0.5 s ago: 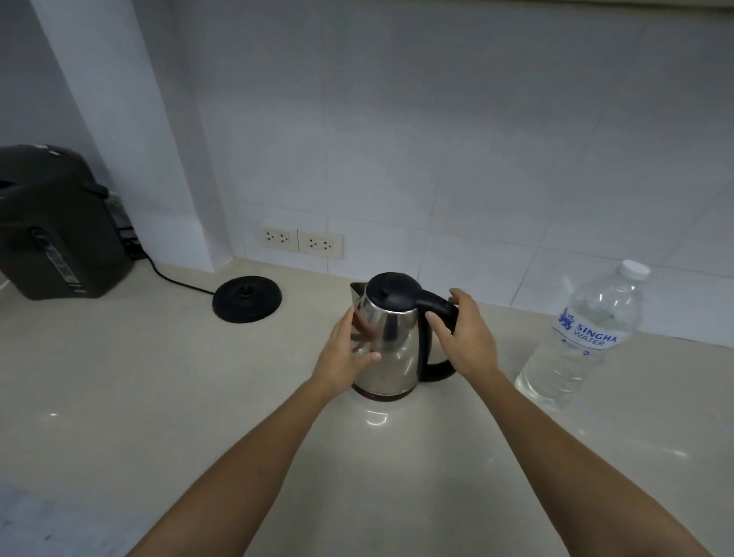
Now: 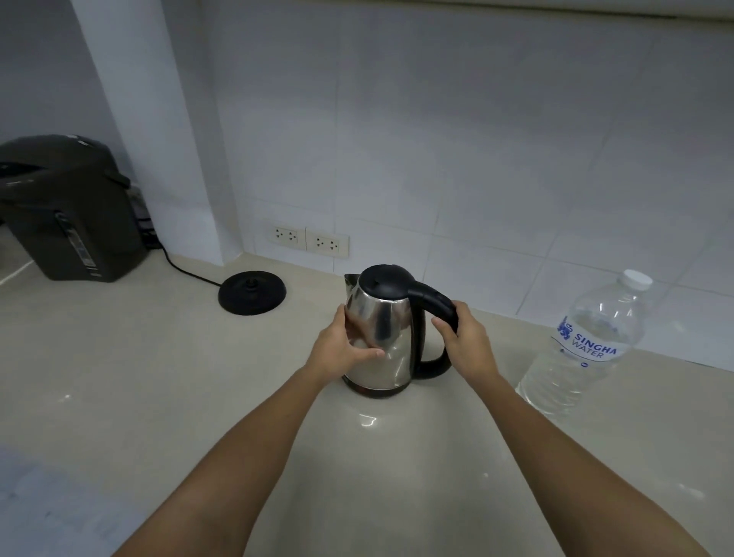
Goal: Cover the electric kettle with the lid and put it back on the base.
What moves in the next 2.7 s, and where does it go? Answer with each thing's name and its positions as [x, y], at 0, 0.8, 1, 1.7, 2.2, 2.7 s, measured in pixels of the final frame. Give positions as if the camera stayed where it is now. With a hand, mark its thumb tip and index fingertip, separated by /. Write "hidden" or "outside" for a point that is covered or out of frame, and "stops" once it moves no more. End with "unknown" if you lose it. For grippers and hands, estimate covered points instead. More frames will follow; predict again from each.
stainless steel electric kettle: [385, 331] [252, 243] [242, 245] [242, 253] stops
left hand: [388, 353]/[360, 312] [249, 261]/[236, 236] [239, 263]/[229, 238] [240, 268]/[222, 244] stops
right hand: [435, 317]/[439, 306] [290, 230]/[295, 225] [278, 235]/[283, 229] [279, 241]/[284, 232] [275, 246]/[288, 221] [278, 252]/[287, 228]

